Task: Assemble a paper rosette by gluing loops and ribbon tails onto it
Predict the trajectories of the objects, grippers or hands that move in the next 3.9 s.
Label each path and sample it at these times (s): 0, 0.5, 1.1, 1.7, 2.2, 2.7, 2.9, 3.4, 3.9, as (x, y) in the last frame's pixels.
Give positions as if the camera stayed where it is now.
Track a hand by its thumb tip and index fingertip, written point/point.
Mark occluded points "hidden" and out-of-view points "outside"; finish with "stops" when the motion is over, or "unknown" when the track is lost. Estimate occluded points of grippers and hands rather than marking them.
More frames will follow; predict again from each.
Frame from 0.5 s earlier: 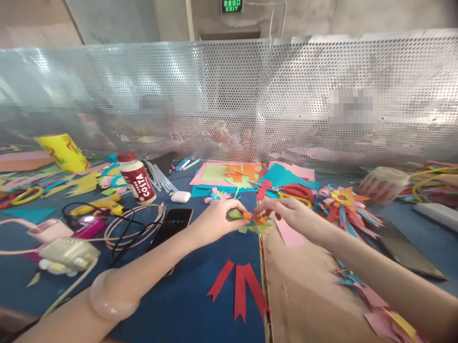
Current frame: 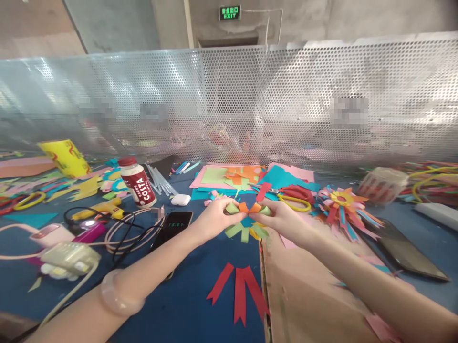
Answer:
multicolored paper loop rosette: (248, 217) (247, 221) (243, 218) (244, 232) stops
yellow hot glue gun: (99, 209) (99, 209) (99, 209) (99, 209) (84, 213) (80, 135) (77, 77) (318, 177) outside
left hand: (247, 215)/(243, 213) (246, 216)/(243, 216) (231, 248)/(233, 227) (152, 207)/(151, 208) (151, 181)/(150, 176) (111, 150)/(102, 153) (90, 97)/(55, 99) unknown
right hand: (250, 214)/(250, 217) (250, 217)/(248, 218) (250, 224)/(246, 218) (253, 292)/(236, 278) (260, 276)/(242, 269) (273, 272)/(255, 263) (277, 233)/(261, 230) (321, 226)/(276, 201) outside/(366, 303)

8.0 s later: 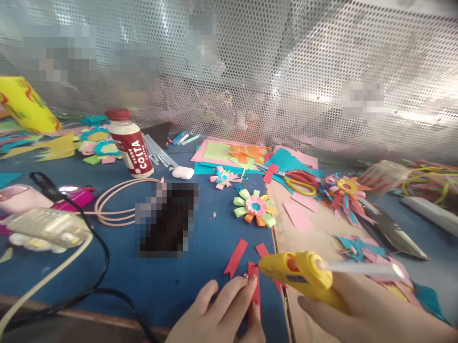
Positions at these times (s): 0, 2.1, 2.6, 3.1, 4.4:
multicolored paper loop rosette: (255, 208) (255, 208) (255, 208) (255, 208) (264, 190)
yellow hot glue gun: (301, 272) hidden hidden (30, 179) (30, 179)
red paper ribbon tail: (254, 284) outside (263, 311) outside (327, 205)
right hand: (306, 295)/(339, 320) (309, 253)/(270, 238) outside/(255, 315) (355, 311)/(345, 293) (314, 207)/(309, 209)

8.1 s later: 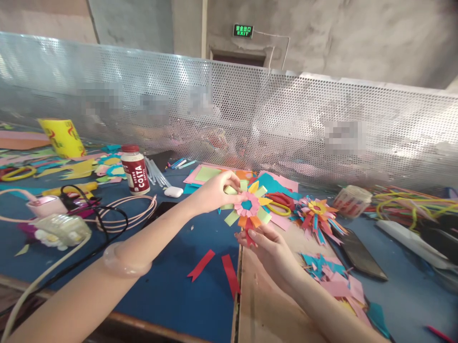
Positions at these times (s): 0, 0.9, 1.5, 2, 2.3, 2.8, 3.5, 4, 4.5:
multicolored paper loop rosette: (247, 205) (243, 204) (230, 236) (223, 243) (224, 243) (226, 204) (227, 222) stops
red paper ribbon tail: (250, 232) (245, 228) (236, 223) (233, 226) (233, 225) (235, 229) (229, 244) stops
left hand: (247, 199)/(239, 188) (241, 199)/(236, 188) (219, 232)/(227, 236) (213, 247)/(223, 248) (213, 247)/(222, 247) (221, 198)/(226, 188) (220, 224)/(223, 230) (217, 226)/(224, 232) (210, 227)/(227, 233)
right hand: (252, 232)/(248, 234) (263, 235)/(252, 223) (266, 240)/(249, 222) (254, 251)/(226, 238) (254, 249)/(227, 234) (275, 219)/(267, 197) (243, 242)/(224, 230) stops

